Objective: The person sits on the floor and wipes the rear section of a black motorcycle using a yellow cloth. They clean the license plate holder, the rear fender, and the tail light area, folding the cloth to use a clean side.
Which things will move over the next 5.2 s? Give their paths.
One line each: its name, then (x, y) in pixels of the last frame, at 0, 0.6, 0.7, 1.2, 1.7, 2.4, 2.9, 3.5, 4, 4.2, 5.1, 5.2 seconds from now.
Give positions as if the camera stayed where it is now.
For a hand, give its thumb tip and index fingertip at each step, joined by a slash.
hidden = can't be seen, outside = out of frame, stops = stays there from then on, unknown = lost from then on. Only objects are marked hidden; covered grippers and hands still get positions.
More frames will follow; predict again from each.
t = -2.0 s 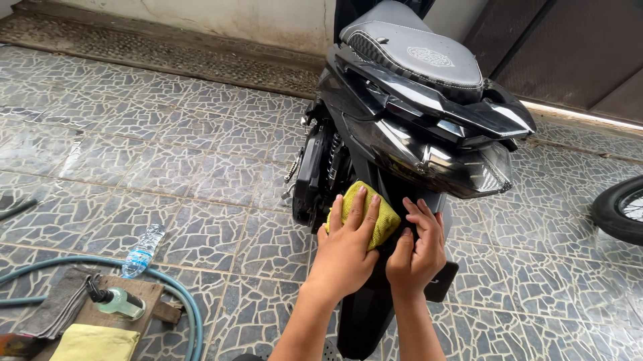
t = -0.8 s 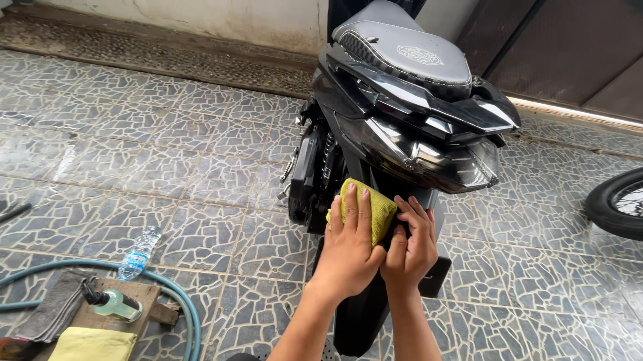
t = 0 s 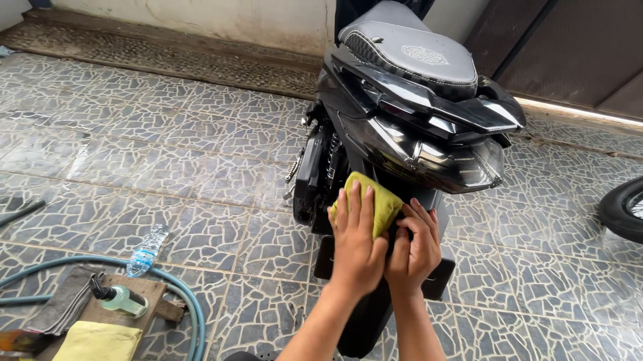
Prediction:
yellow microfiber cloth: (366, 206) (383, 204) (388, 211) (396, 209) (395, 201) (406, 221) (412, 218) (407, 224) (400, 213) (385, 196) (386, 203) (386, 205)
left hand: (381, 240)/(370, 188) (399, 219)/(393, 186) (390, 215)/(395, 191) (404, 238)/(403, 196) (410, 229)/(404, 188) (414, 256)/(410, 213) (415, 252)/(415, 211) (410, 255)/(401, 213) (401, 245)/(386, 204) (393, 215)/(375, 178) (383, 214)/(371, 180) (388, 217)/(373, 182)
right hand: (403, 224)/(395, 225) (399, 236)/(407, 212) (395, 243)/(400, 216) (415, 230)/(416, 201) (419, 221)/(419, 190) (424, 244)/(428, 214) (422, 253)/(435, 217) (412, 256)/(427, 221) (401, 250)/(418, 214) (395, 225)/(402, 195) (385, 257)/(393, 212) (388, 260)/(397, 216)

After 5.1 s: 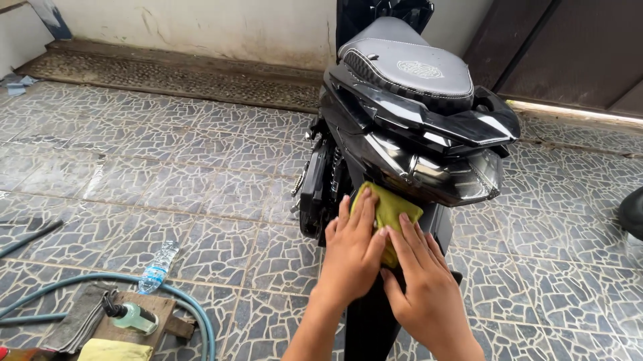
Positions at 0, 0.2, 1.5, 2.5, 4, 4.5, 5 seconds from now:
yellow microfiber cloth: (386, 219) (386, 221) (414, 230) (428, 265) (385, 325) stops
left hand: (383, 230)/(371, 196) (388, 233)/(373, 197) (422, 262)/(422, 224) (417, 289)/(442, 266) outside/(388, 331) (349, 342)/(363, 316) (353, 333)/(355, 308)
right hand: (387, 275)/(393, 228) (390, 278)/(397, 232) (410, 271)/(435, 231) (445, 284)/(449, 262) (362, 352)/(392, 323) (363, 336)/(389, 318) (370, 332)/(395, 310)

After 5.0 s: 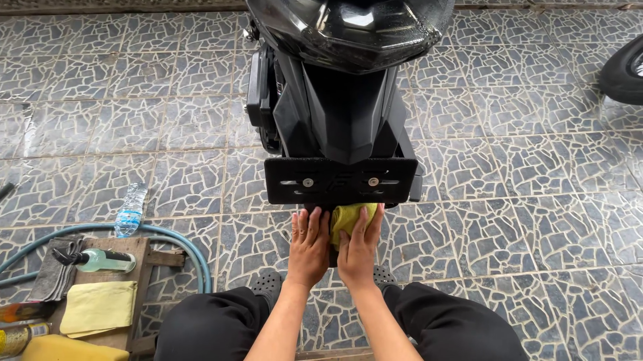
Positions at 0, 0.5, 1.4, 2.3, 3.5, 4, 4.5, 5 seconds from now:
yellow microfiber cloth: (355, 223) (352, 227) (355, 222) (350, 238) (347, 249) (352, 231) (353, 220) (349, 241)
right hand: (344, 232)/(361, 207) (342, 240)/(360, 218) (344, 235)/(363, 214) (337, 249)/(355, 231) (335, 263)/(347, 242) (339, 242)/(356, 224) (341, 227)/(358, 204) (334, 253)/(351, 234)

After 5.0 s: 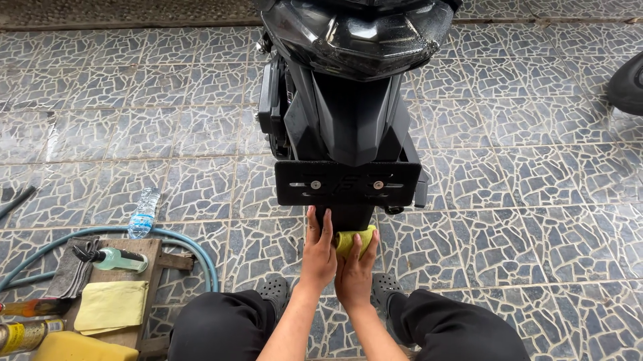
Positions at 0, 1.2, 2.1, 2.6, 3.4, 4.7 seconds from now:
yellow microfiber cloth: (356, 244) (359, 241) (362, 233) (358, 246) (361, 230) (359, 244)
left hand: (326, 244)/(330, 212) (327, 243)/(332, 212) (332, 245)/(333, 214) (329, 244)/(333, 214) (328, 243)/(334, 217) (339, 249)/(337, 222)
right hand: (341, 255)/(357, 236) (345, 250)/(360, 232) (348, 244)/(361, 222) (345, 256)/(351, 237) (345, 241)/(345, 218) (342, 257)/(359, 231)

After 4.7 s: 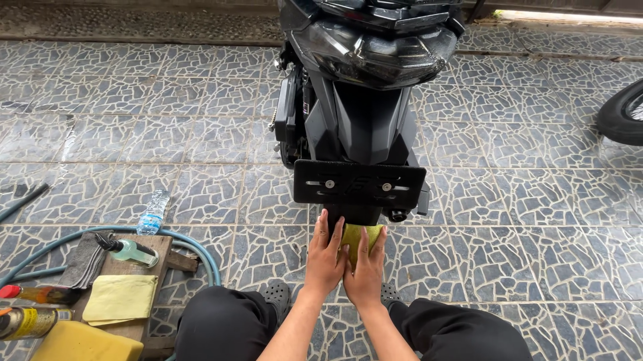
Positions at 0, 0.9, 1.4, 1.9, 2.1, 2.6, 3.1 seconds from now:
yellow microfiber cloth: (362, 242) (362, 242) (361, 244) (357, 229) (354, 241) (349, 238) (347, 224)
left hand: (343, 246)/(342, 219) (358, 266)/(365, 241) (352, 266)/(356, 240) (351, 254)/(353, 226) (348, 264)/(350, 236) (342, 263)/(343, 235) (347, 247)/(338, 218)
right hand: (345, 255)/(362, 229) (348, 265)/(362, 238) (346, 270)/(357, 240) (343, 257)/(352, 226) (342, 266)/(351, 238) (338, 264)/(345, 236) (343, 256)/(346, 229)

